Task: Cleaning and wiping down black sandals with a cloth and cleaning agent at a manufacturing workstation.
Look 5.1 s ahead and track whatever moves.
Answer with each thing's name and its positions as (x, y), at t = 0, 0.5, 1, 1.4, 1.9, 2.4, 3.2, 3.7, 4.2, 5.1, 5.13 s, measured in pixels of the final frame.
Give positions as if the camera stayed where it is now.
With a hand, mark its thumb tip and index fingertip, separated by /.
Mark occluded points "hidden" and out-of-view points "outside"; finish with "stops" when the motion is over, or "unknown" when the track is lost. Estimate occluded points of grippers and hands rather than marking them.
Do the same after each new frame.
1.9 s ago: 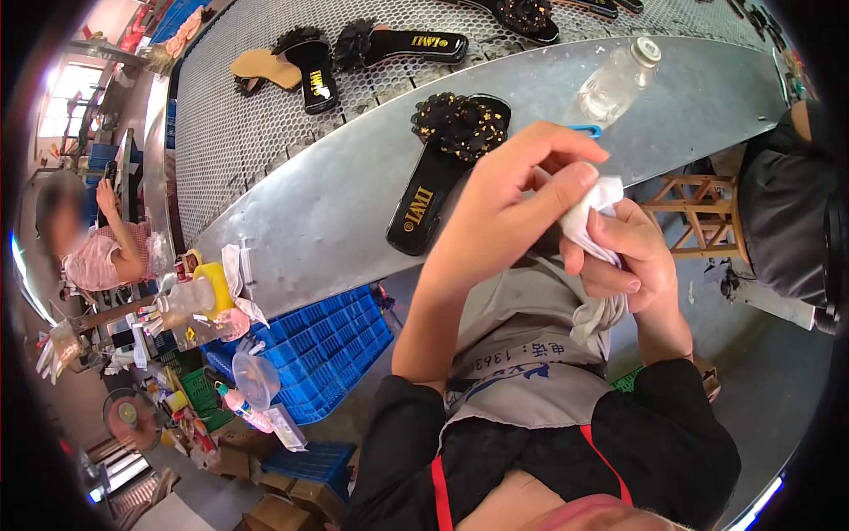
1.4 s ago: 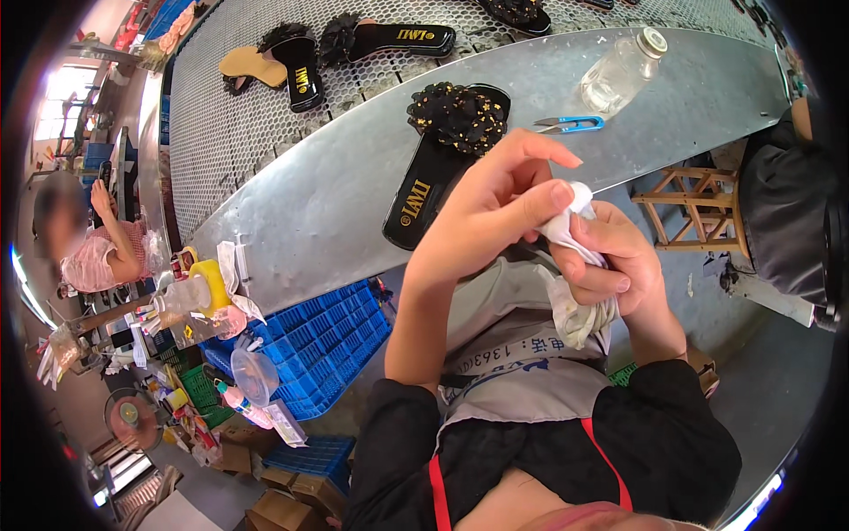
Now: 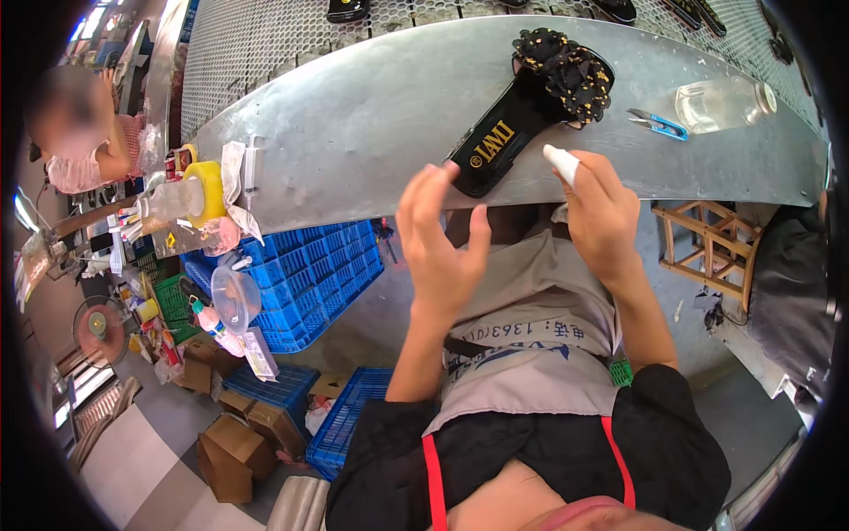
white cleaning cloth: (562, 163) (525, 169) (531, 156) (545, 150) (517, 184) (512, 131) (470, 184) (503, 144) (502, 149) (473, 232) (475, 232)
left hand: (482, 211)/(453, 171) (494, 197)/(436, 148) (492, 199)/(441, 150) (491, 199)/(440, 150) (490, 197)/(442, 149) (503, 206)/(451, 159) (501, 210)/(450, 156) (506, 211)/(451, 157) (506, 211)/(453, 156) (494, 205)/(452, 154) (496, 206)/(452, 154)
right hand: (564, 172)/(562, 155) (551, 187)/(539, 167) (551, 179)/(545, 164) (555, 177)/(548, 162) (526, 204)/(523, 187) (532, 156)/(526, 142) (503, 211)/(484, 196) (526, 170)/(516, 155) (525, 177)/(513, 160) (505, 246)/(491, 234) (507, 246)/(494, 233)

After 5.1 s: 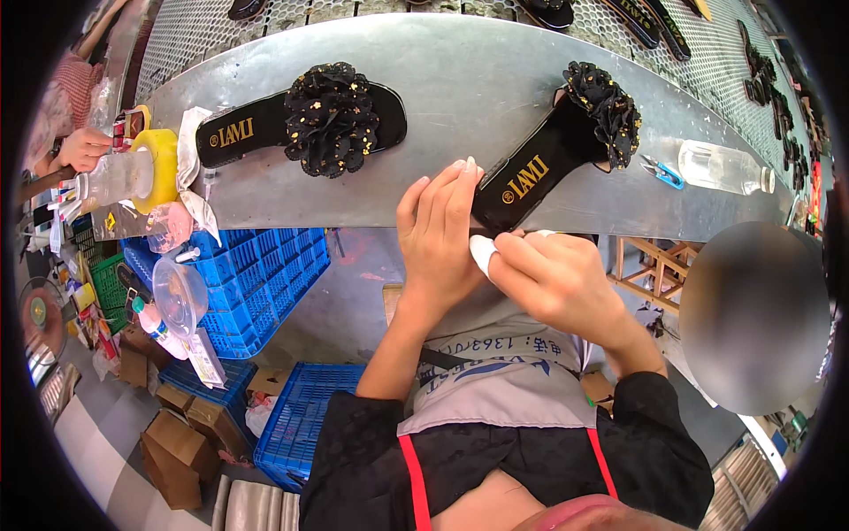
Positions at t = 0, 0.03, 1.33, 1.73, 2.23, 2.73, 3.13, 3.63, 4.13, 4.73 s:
white cleaning cloth: (483, 252) (486, 253) (570, 252) (664, 212) (645, 191) (634, 189) (638, 242) (607, 267) (613, 214) (652, 217)
black sandal with flower: (554, 149) (554, 149) (554, 145) (586, 150) (582, 146) outside outside stops
left hand: (501, 223)/(474, 166) (502, 224)/(474, 166) (518, 228)/(482, 162) (519, 254)/(498, 187) (550, 235)/(542, 160) outside (656, 232)/(666, 210) (602, 250)/(604, 241) (597, 223)/(599, 209) (331, 134)/(299, 78)
right hand: (514, 270)/(505, 258) (516, 270)/(510, 258) (563, 257)/(563, 245) (658, 205)/(656, 194) (639, 193)/(640, 174) (630, 189)/(631, 173) (621, 224)/(618, 214) (589, 272)/(580, 261) (615, 208)/(599, 205) (664, 201)/(653, 189)

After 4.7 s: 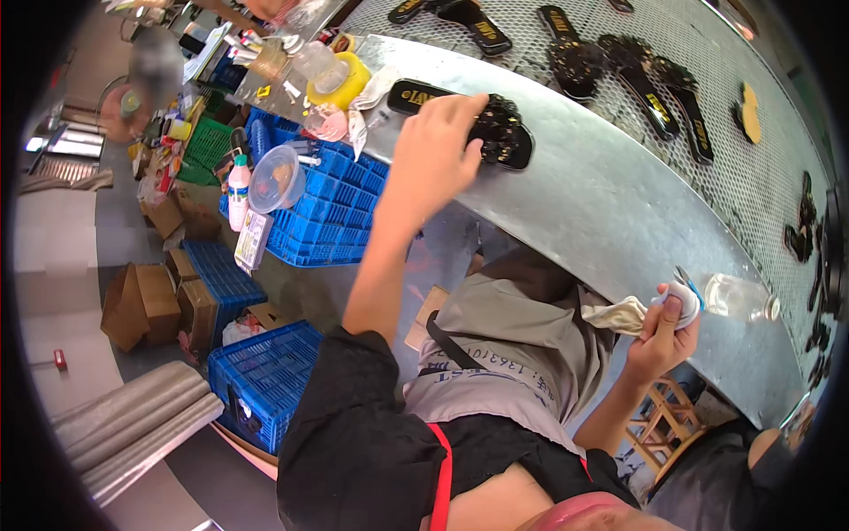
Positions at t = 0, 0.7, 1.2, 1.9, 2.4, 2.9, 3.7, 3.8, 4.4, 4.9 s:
white cleaning cloth: (663, 308) (746, 344) (729, 346) (717, 364) (722, 347) (639, 257) (624, 258) (626, 260) (663, 284) (660, 279)
black sandal with flower: (467, 122) (602, 152) (615, 193) (622, 219) (622, 224) stops
clear bottle: (739, 299) (739, 299) (738, 296) (756, 305) (746, 303) stops
left hand: (482, 138)/(483, 95) (565, 150)/(571, 111) (565, 227)/(570, 169) (569, 281)/(575, 212) (554, 269)/(567, 220) (587, 281)/(598, 218) stops
right hand: (676, 297)/(672, 287) (764, 330)/(773, 324) (757, 304)/(770, 301) (784, 322)/(779, 334) (786, 331)/(789, 317) (633, 284)/(635, 263) (624, 280)/(626, 264) (626, 280)/(628, 264) (658, 285)/(657, 272) (656, 281)/(655, 268)

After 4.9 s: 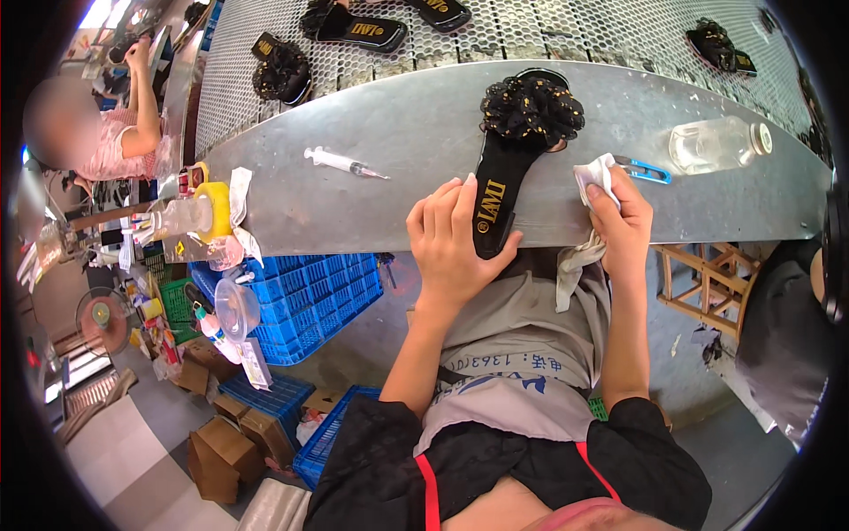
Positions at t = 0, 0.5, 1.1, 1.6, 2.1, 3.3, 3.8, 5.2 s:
white cleaning cloth: (593, 183) (588, 179) (584, 181) (595, 175) (574, 215) (607, 203) (626, 179) (586, 200)
black sandal with flower: (513, 159) (501, 161) (543, 164) (560, 156) (546, 144) (561, 161) (539, 205) (549, 188)
left hand: (511, 232)/(472, 179) (477, 225)/(422, 170) (490, 231)/(491, 197) (550, 251)/(528, 198) (560, 215)/(555, 189) (567, 28)/(563, 79) (624, 126)/(626, 132) (583, 46)/(561, 95)
right hand: (589, 190)/(579, 176) (584, 185)/(574, 175) (577, 186)/(568, 168) (584, 183)/(577, 165) (573, 229)/(575, 208) (601, 212)/(592, 201) (642, 144)/(621, 132) (595, 221)/(587, 189)

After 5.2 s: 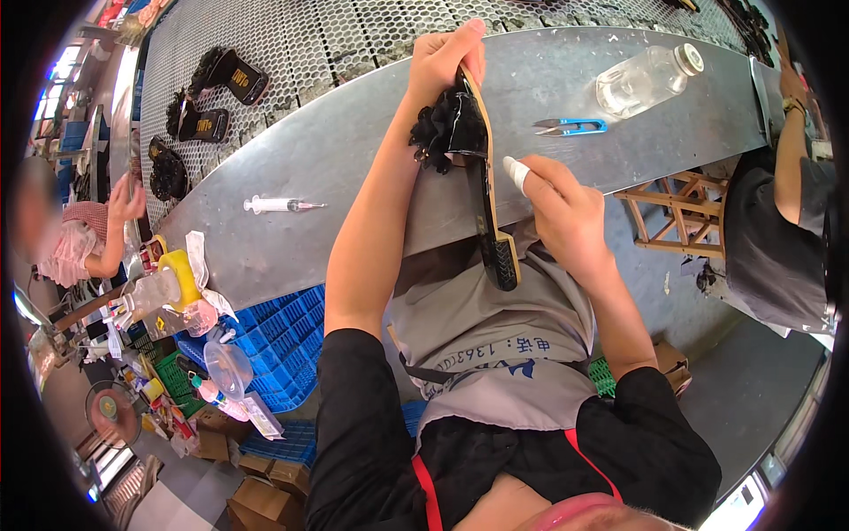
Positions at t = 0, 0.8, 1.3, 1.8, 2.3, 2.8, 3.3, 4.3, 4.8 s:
white cleaning cloth: (517, 174) (500, 178) (500, 196) (496, 196) (482, 226) (485, 207) (466, 228) (521, 202) (525, 199)
black sandal with flower: (478, 173) (474, 178) (474, 181) (471, 180) (469, 202) (463, 201) (460, 200) (433, 182) (430, 184)
left hand: (476, 22)/(466, 78) (480, 25)/(468, 80) (481, 26)/(469, 81) (487, 29)/(471, 86) (556, 78)/(511, 118) (567, 95)/(510, 122) (566, 95)/(510, 123) (480, 28)/(452, 85) (477, 32)/(449, 89)
right hand: (534, 192)/(514, 163) (517, 198)/(508, 182) (520, 216)/(510, 200) (521, 208)/(512, 200) (505, 232)/(496, 225) (497, 215)/(488, 210) (479, 239)/(471, 234) (516, 205)/(501, 200) (517, 199)/(502, 190)

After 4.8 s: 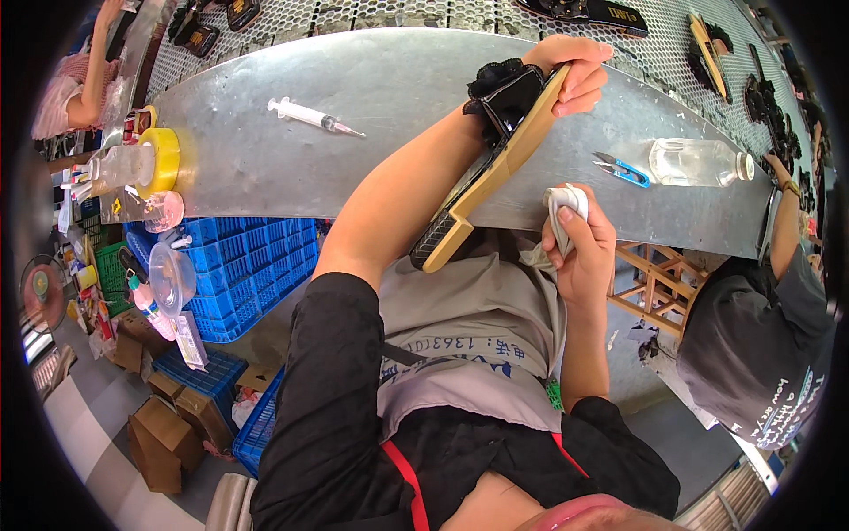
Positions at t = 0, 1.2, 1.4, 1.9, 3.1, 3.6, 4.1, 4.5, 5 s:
white cleaning cloth: (565, 212) (612, 172) (598, 159) (596, 173) (709, 185) (750, 183) (741, 182) (700, 215) (749, 178)
black sandal with flower: (494, 159) (503, 186) (507, 171) (514, 174) (538, 187) (549, 190) (557, 193) (569, 189) (586, 183)
clear bottle: (698, 163) (698, 163) (698, 163) (698, 163) (698, 163) (699, 167) (691, 167) (736, 170) (703, 165)
left hand: (607, 55)/(557, 85) (601, 112)/(596, 113) (591, 93)/(598, 87) (610, 77)/(614, 83) (637, 120)/(629, 130) (644, 125)/(632, 135) (651, 129)/(638, 137) (656, 122)/(645, 134) (645, 72)/(638, 103)
right hand: (559, 209)/(547, 196) (629, 125)/(615, 130) (615, 149)/(601, 152) (642, 185)/(609, 166) (733, 162)/(726, 153) (748, 193)/(751, 175) (729, 171)/(741, 172) (745, 198)/(737, 192) (746, 169)/(754, 170)

